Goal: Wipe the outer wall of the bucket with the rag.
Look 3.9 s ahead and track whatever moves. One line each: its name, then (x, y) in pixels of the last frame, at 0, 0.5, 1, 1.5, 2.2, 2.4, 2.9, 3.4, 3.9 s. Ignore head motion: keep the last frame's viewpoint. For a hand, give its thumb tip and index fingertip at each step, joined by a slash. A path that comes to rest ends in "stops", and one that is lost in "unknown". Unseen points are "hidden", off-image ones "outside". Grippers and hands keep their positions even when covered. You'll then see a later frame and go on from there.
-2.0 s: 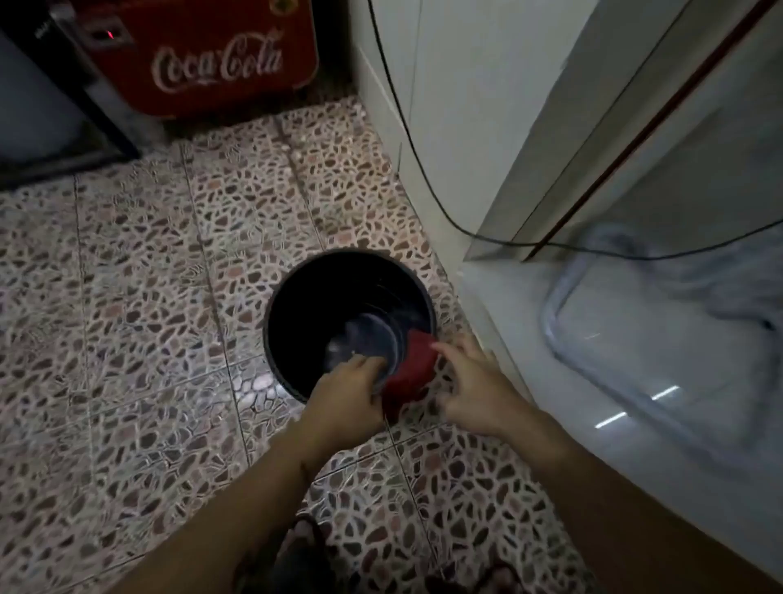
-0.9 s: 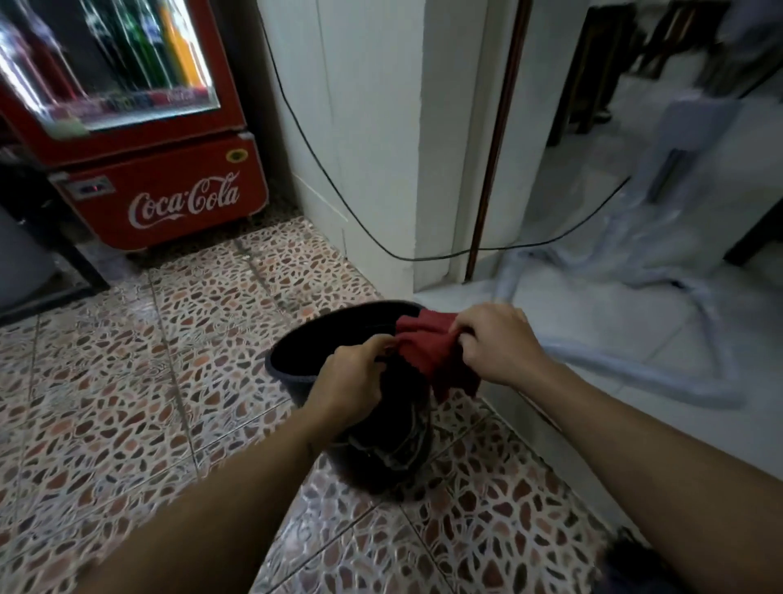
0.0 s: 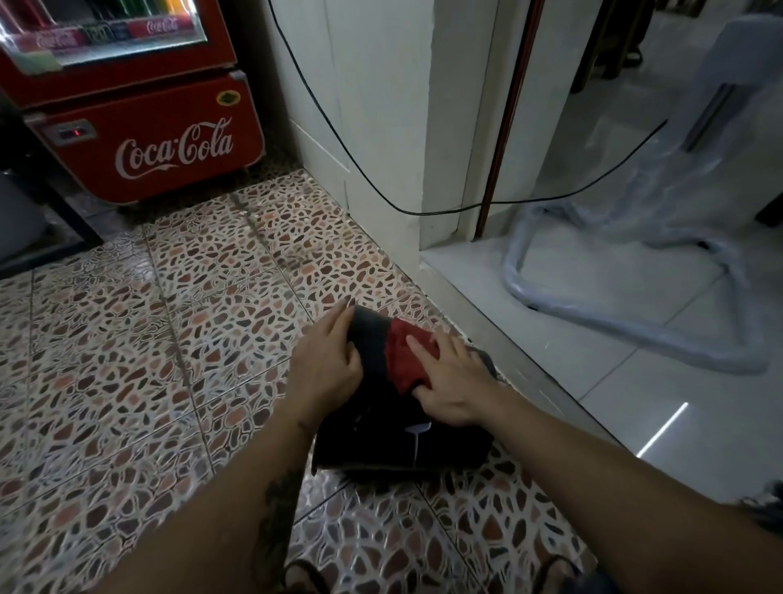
red rag: (409, 355) (388, 361) (412, 358) (439, 346) (445, 352) (459, 341) (428, 355) (386, 362) (428, 353)
left hand: (351, 345)/(350, 309) (344, 338)/(350, 307) (341, 348)/(333, 320) (354, 352)/(350, 330) (346, 339)/(344, 317) (343, 342)/(340, 315) (347, 335)/(342, 313) (342, 337)/(333, 313) (343, 367)/(331, 332)
right hand: (416, 388)/(414, 334) (392, 405)/(392, 341) (393, 371)/(408, 341) (453, 337)/(450, 333) (444, 365)/(447, 340) (460, 348)/(467, 336) (431, 371)/(437, 343) (381, 390)/(378, 348) (412, 359)/(413, 328)

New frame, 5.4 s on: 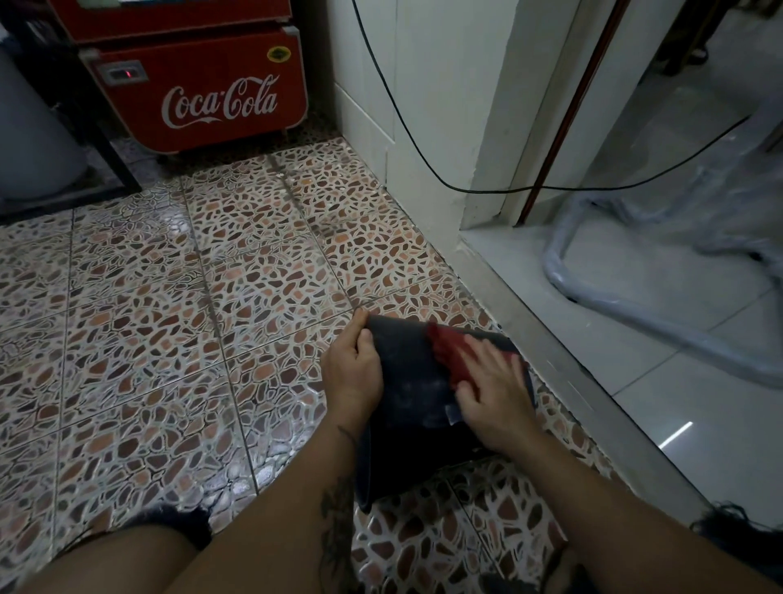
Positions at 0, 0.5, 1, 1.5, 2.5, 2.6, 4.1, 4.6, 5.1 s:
black plastic bucket: (428, 404) (436, 394) (434, 398) (427, 387) (430, 407) (432, 411) (435, 400) (448, 388) (438, 434)
red rag: (458, 355) (431, 370) (443, 350) (497, 345) (472, 354) (473, 345) (444, 359) (457, 356) (488, 369)
left hand: (363, 331)/(366, 310) (360, 316)/(363, 300) (356, 316)/(356, 302) (357, 312)/(373, 310) (370, 334)/(368, 307) (371, 337)/(368, 308) (376, 312)/(377, 297) (391, 364)/(393, 318) (369, 356)/(372, 331)
right hand: (464, 379)/(457, 339) (425, 403)/(431, 351) (418, 354)/(431, 320) (483, 363)/(502, 330) (453, 359)/(460, 334) (453, 337)/(454, 334) (427, 382)/(429, 342) (446, 378)/(457, 336) (491, 369)/(491, 357)

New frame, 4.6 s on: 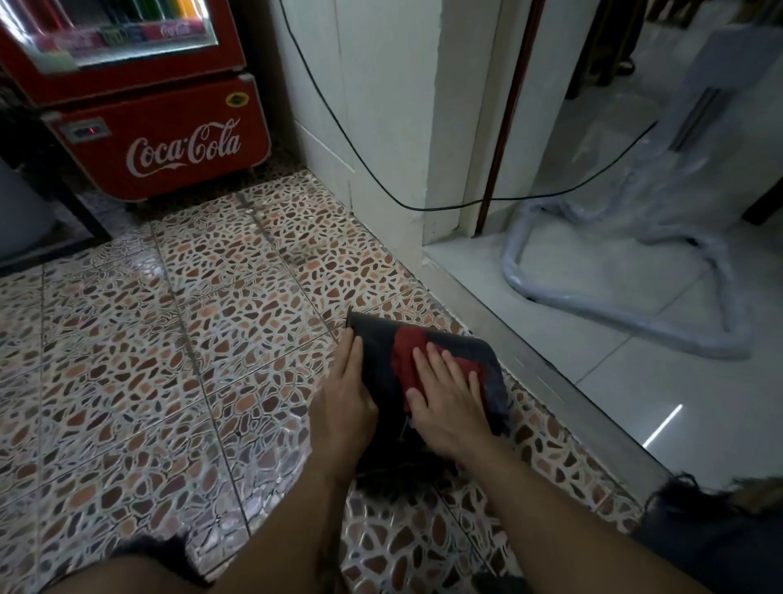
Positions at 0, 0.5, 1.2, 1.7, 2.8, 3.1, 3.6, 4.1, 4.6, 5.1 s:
black plastic bucket: (416, 394) (412, 440) (407, 434) (407, 425) (405, 416) (406, 411) (414, 461) (413, 459) (412, 455) (417, 441)
red rag: (422, 364) (455, 374) (474, 382) (408, 382) (409, 374) (417, 354) (401, 404) (408, 384) (448, 382) (440, 389)
left hand: (359, 379)/(357, 335) (337, 373)/(339, 349) (335, 359)/(338, 341) (331, 346)/(333, 331) (327, 344)/(330, 328) (347, 366)/(338, 335) (344, 367)/(354, 362) (337, 374)/(340, 355) (340, 368)/(341, 351) (347, 358)/(341, 337)
right hand: (413, 385)/(421, 345) (457, 372)/(458, 362) (472, 398)/(487, 368) (395, 396)/(397, 355) (394, 396)/(399, 353) (397, 364)/(403, 332) (400, 423)/(380, 387) (396, 381)/(392, 359) (444, 379)/(440, 359) (437, 404)/(435, 368)

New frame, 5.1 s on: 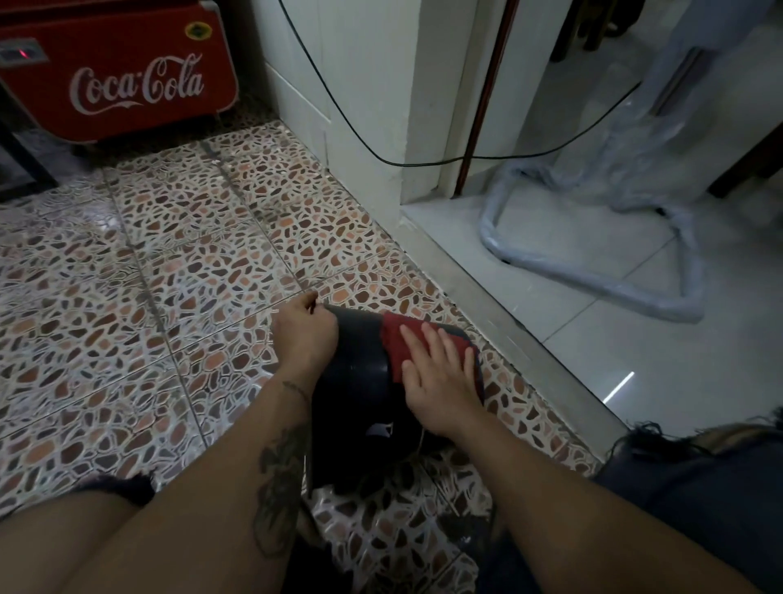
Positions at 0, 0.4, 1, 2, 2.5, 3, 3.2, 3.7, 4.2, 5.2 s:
black plastic bucket: (389, 392) (389, 372) (385, 361) (388, 393) (385, 377) (385, 376) (384, 374) (389, 368) (387, 364) (383, 364)
red rag: (414, 343) (400, 329) (432, 312) (411, 336) (379, 323) (439, 323) (390, 336) (445, 321) (399, 334) (431, 308)
left hand: (320, 311)/(314, 290) (327, 335)/(327, 288) (326, 305)/(317, 279) (329, 342)/(316, 305) (316, 319)/(309, 287) (318, 307)/(314, 280) (317, 303)/(316, 280) (333, 328)/(314, 290) (318, 304)/(304, 278) (321, 293)/(319, 270)
right hand: (410, 357)/(409, 323) (387, 355)/(388, 316) (419, 312)/(428, 296) (408, 342)/(417, 317) (367, 331)/(369, 307) (424, 331)/(438, 309) (375, 358)/(384, 318) (442, 322)/(453, 301) (399, 363)/(408, 320) (408, 303)/(421, 292)

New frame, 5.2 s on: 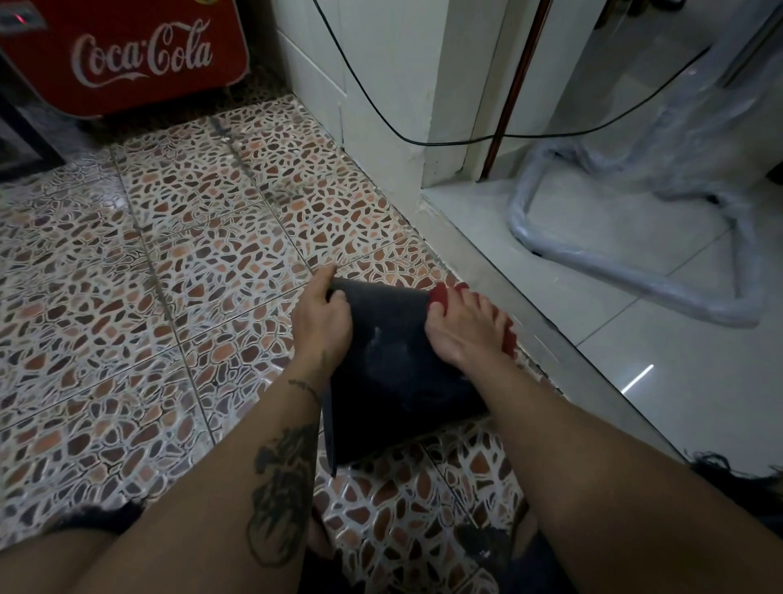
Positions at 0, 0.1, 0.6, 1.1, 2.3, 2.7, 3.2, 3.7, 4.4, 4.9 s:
black plastic bucket: (401, 367) (403, 368) (401, 368) (407, 373) (403, 368) (408, 366) (408, 370) (414, 370) (414, 366) (415, 353)
red rag: (455, 306) (422, 307) (449, 316) (402, 359) (474, 311) (404, 330) (450, 300) (425, 329) (408, 331) (459, 304)
left hand: (334, 289)/(333, 262) (332, 287)/(335, 264) (332, 289)/(336, 264) (335, 290)/(341, 265) (338, 288)/(340, 263) (337, 287)/(340, 262) (340, 291)/(343, 263) (349, 289)/(351, 264) (351, 284)/(356, 261) (357, 334)/(346, 291)
right hand: (430, 301)/(444, 287) (391, 306)/(404, 283) (430, 333)/(444, 298) (388, 409)/(393, 345) (462, 323)/(479, 300) (381, 366)/(391, 315) (420, 289)/(434, 303) (414, 364)/(418, 312) (397, 361)/(400, 318) (436, 306)/(443, 284)

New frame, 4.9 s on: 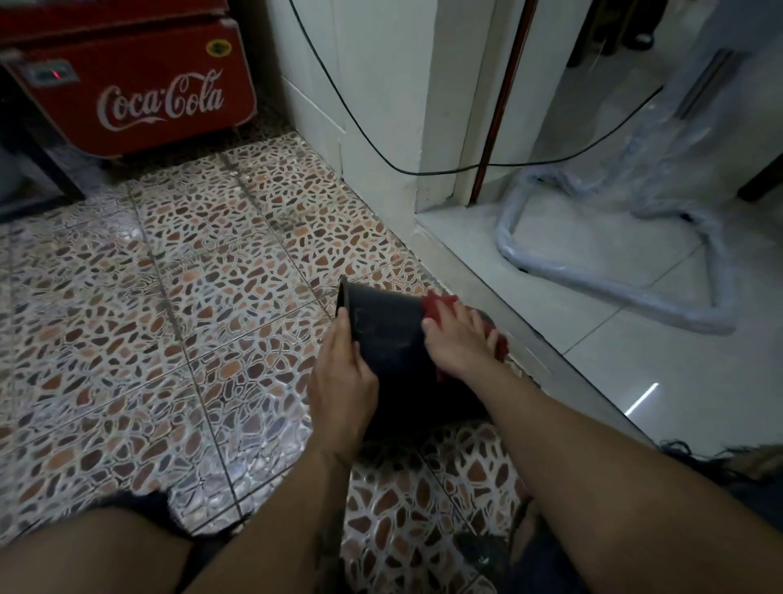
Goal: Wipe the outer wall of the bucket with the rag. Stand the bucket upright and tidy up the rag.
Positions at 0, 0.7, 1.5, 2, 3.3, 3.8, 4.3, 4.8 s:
black plastic bucket: (410, 361) (419, 401) (408, 384) (407, 395) (377, 332) (371, 310) (381, 323) (381, 323)
red rag: (450, 316) (470, 335) (457, 318) (447, 335) (469, 327) (467, 356) (459, 361) (431, 347)
left hand: (356, 342)/(346, 304) (355, 338)/(346, 309) (343, 306)/(337, 288) (350, 313)/(350, 292) (383, 307)/(405, 269) (412, 377)/(423, 344) (433, 347)/(442, 323) (411, 304)/(423, 309)
right hand: (428, 318)/(435, 299) (454, 334)/(457, 320) (445, 318)/(449, 317) (434, 334)/(438, 323) (471, 316)/(471, 294) (472, 340)/(478, 294) (471, 347)/(461, 303) (469, 340)/(472, 347)

